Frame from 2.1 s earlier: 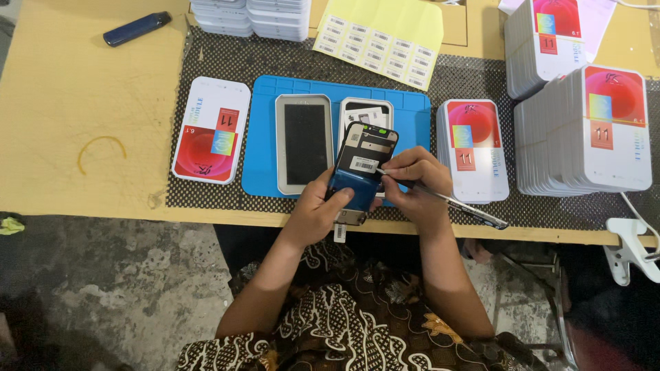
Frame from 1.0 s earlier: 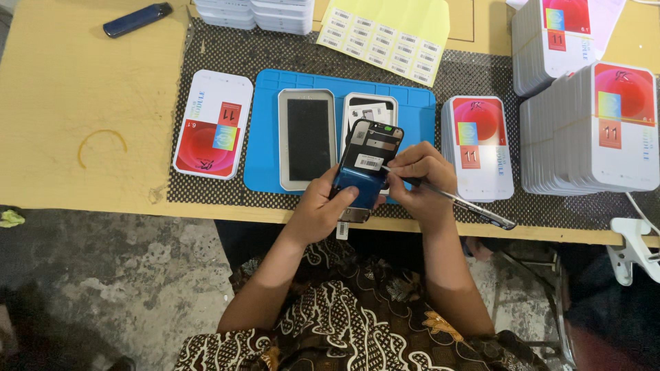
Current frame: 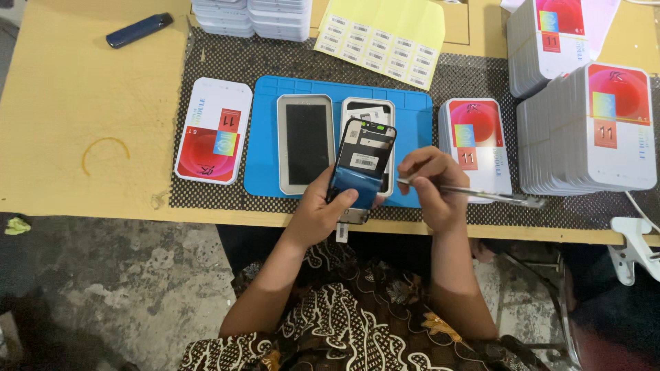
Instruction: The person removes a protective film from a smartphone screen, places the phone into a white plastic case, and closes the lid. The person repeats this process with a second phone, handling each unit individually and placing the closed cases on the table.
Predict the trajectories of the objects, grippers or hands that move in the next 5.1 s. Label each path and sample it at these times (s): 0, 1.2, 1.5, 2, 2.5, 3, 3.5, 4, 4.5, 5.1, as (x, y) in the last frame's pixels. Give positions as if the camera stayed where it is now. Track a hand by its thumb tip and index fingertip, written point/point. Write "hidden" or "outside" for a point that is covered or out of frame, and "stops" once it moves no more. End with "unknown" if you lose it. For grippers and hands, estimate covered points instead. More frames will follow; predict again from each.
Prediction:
phone screen with barcode sticker: (361, 169) (299, 151) (354, 140) (370, 143) (369, 144) (362, 151) (361, 154) hidden hidden hidden
silver and black pen: (471, 192) (503, 211) (499, 218) stops
white case with red-printed lid: (336, 145) (336, 145) (336, 145) (336, 145) (336, 145) (336, 145) (334, 151) (360, 143) (363, 153) (365, 153)
left hand: (360, 187)/(370, 164) (293, 181)/(291, 128) (374, 171)/(329, 93) (349, 167)/(352, 125) (350, 169)/(355, 136) (351, 175)/(348, 147) (327, 180)/(292, 144) (368, 194)/(362, 155) (358, 200)/(358, 181) (356, 206)/(355, 149)
right hand: (413, 176)/(413, 185) (515, 216)/(519, 206) (379, 216)/(399, 153) (376, 172)/(386, 142) (381, 169)/(388, 132) (379, 174)/(373, 149) (385, 173)/(374, 149) (386, 183)/(396, 135) (387, 205)/(383, 165) (390, 163)/(384, 136)

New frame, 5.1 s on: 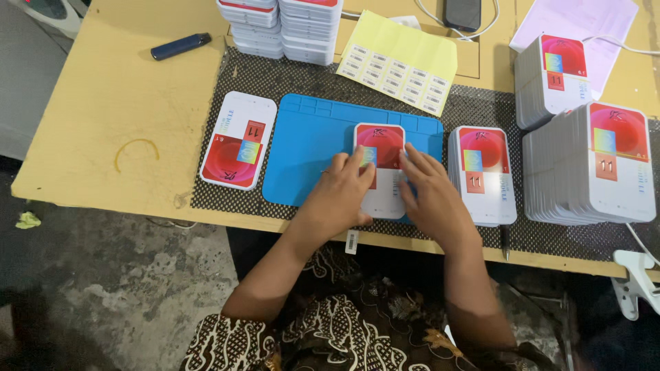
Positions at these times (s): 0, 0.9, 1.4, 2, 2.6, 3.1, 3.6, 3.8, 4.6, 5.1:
white case with red-printed lid: (379, 171) (379, 169) (427, 170) (491, 173) (489, 169) (492, 175) stops
white case with red-printed lid: (238, 140) (238, 140) (238, 140) (238, 140) (238, 140) (244, 138) (265, 150) (264, 150) (389, 161) (386, 168)
left hand: (367, 222)/(371, 167) (369, 222)/(367, 163) (415, 228)/(420, 187) (475, 227)/(484, 188) (471, 234)/(478, 179) (280, 180)/(241, 139) (263, 195)/(252, 149) (263, 203)/(253, 154) (394, 218)/(385, 165) (379, 215)/(390, 181)
right hand: (403, 182)/(398, 156) (386, 194)/(394, 163) (421, 217)/(450, 179) (486, 199)/(507, 173) (486, 195)/(499, 171) (412, 223)/(400, 218) (409, 221)/(402, 199) (383, 228)/(379, 190) (395, 198)/(412, 159) (394, 222)/(411, 173)

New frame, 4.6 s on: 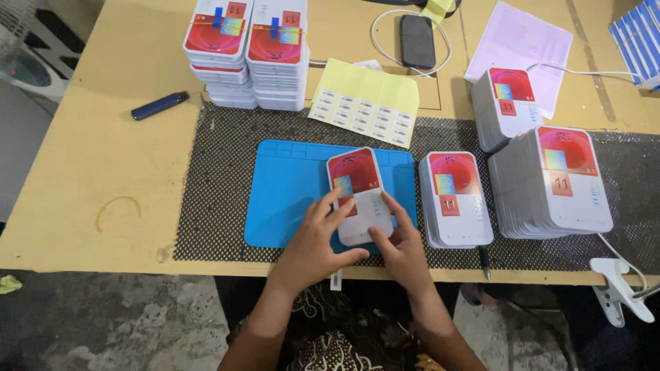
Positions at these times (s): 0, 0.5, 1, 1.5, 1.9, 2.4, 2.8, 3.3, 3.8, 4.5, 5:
white case with red-printed lid: (360, 196) (359, 201) (358, 204) (359, 204) (358, 203) (362, 200) (334, 199) (330, 201) stops
phone screen with blue backing film: hidden hidden hidden hidden hidden (361, 197) (361, 197) (361, 197) (354, 201) (367, 160) (348, 160)
left hand: (368, 252)/(356, 200) (357, 248)/(364, 214) (385, 247)/(368, 211) (383, 243)/(369, 205) (382, 239)/(370, 202) (373, 225)/(361, 182) (291, 224)/(290, 183) (345, 237)/(331, 198) (343, 244)/(331, 198) (335, 227)/(326, 198) (335, 188)/(329, 154)
right hand: (370, 230)/(382, 191) (374, 253)/(383, 204) (378, 251)/(386, 214) (381, 250)/(386, 214) (383, 246)/(388, 210) (372, 252)/(388, 209) (373, 250)/(379, 211) (384, 173)/(379, 163) (361, 159)/(375, 165) (416, 172)/(425, 139) (366, 207)/(387, 179)

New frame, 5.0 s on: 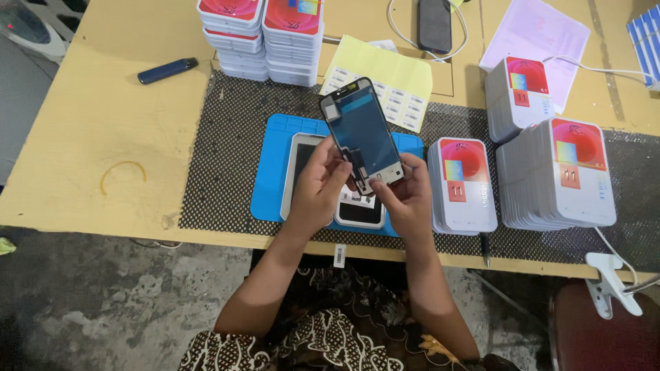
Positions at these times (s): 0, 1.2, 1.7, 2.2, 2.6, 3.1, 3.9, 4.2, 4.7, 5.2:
phone screen with blue backing film: (362, 136) (370, 175) (376, 169) (378, 168) (383, 167) stops
left hand: (349, 162)/(345, 128) (358, 193)/(355, 157) (357, 197)/(342, 151) (343, 189)/(330, 148) (349, 193)/(340, 148) (361, 200)/(346, 150) (347, 195)/(349, 152) (362, 197)/(345, 151) (361, 197)/(346, 154) (371, 208)/(347, 153)
right hand: (376, 185)/(398, 158) (379, 208)/(394, 183) (383, 200)/(398, 176) (386, 198)/(400, 175) (390, 192)/(405, 168) (367, 199)/(407, 166) (375, 196)/(407, 171) (379, 193)/(405, 169) (380, 194)/(404, 172) (388, 191)/(410, 170)

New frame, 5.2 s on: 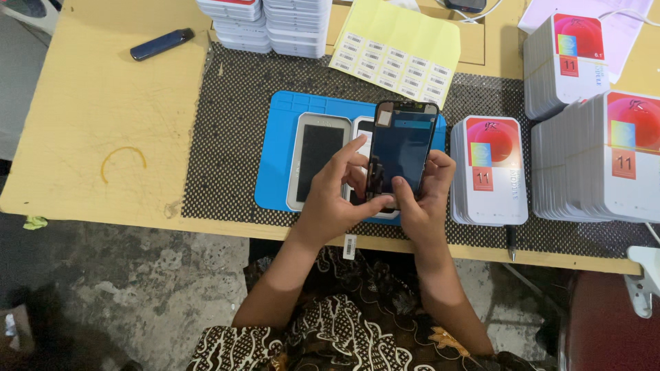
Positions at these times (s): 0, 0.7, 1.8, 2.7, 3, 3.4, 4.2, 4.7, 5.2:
phone screen with blue backing film: (400, 154) (404, 154) (404, 154) (389, 149) (395, 141) (390, 138) (399, 137) stops
left hand: (384, 198)/(358, 136) (366, 181)/(357, 136) (357, 178)/(354, 138) (362, 176)/(346, 138) (375, 202)/(359, 140) (379, 198)/(368, 143) (367, 192)/(374, 161) (362, 188)/(373, 159) (361, 183)/(375, 162)
right hand: (404, 178)/(430, 154) (403, 180)/(428, 157) (422, 175)/(431, 155) (401, 188)/(416, 150) (393, 191)/(422, 143) (383, 196)/(417, 141) (403, 197)/(426, 140) (401, 198)/(425, 142) (411, 192)/(425, 143)

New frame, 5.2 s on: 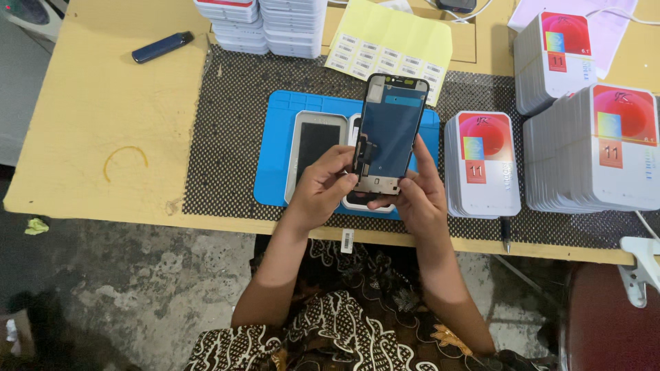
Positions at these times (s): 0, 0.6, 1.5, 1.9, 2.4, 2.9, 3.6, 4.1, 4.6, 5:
phone screen with blue backing film: (389, 134) (387, 145) (384, 161) (388, 168) (379, 180) (370, 185) (368, 196) (367, 199) (372, 191) (406, 159)
left hand: (355, 176)/(369, 156) (359, 182)/(368, 148) (357, 169)/(366, 164) (364, 178)/(370, 167) (346, 172)/(361, 168) (349, 162)/(366, 148) (351, 167)/(365, 146) (352, 167)/(369, 151) (348, 171)/(350, 134) (344, 209)/(380, 181)
right hand: (406, 186)/(417, 138) (414, 179)/(403, 148) (413, 174)/(402, 166) (412, 175)/(408, 183) (403, 175)/(400, 195) (391, 179)/(384, 167) (383, 199)/(393, 147) (383, 202)/(389, 151) (388, 198)/(412, 138) (423, 176)/(468, 133)

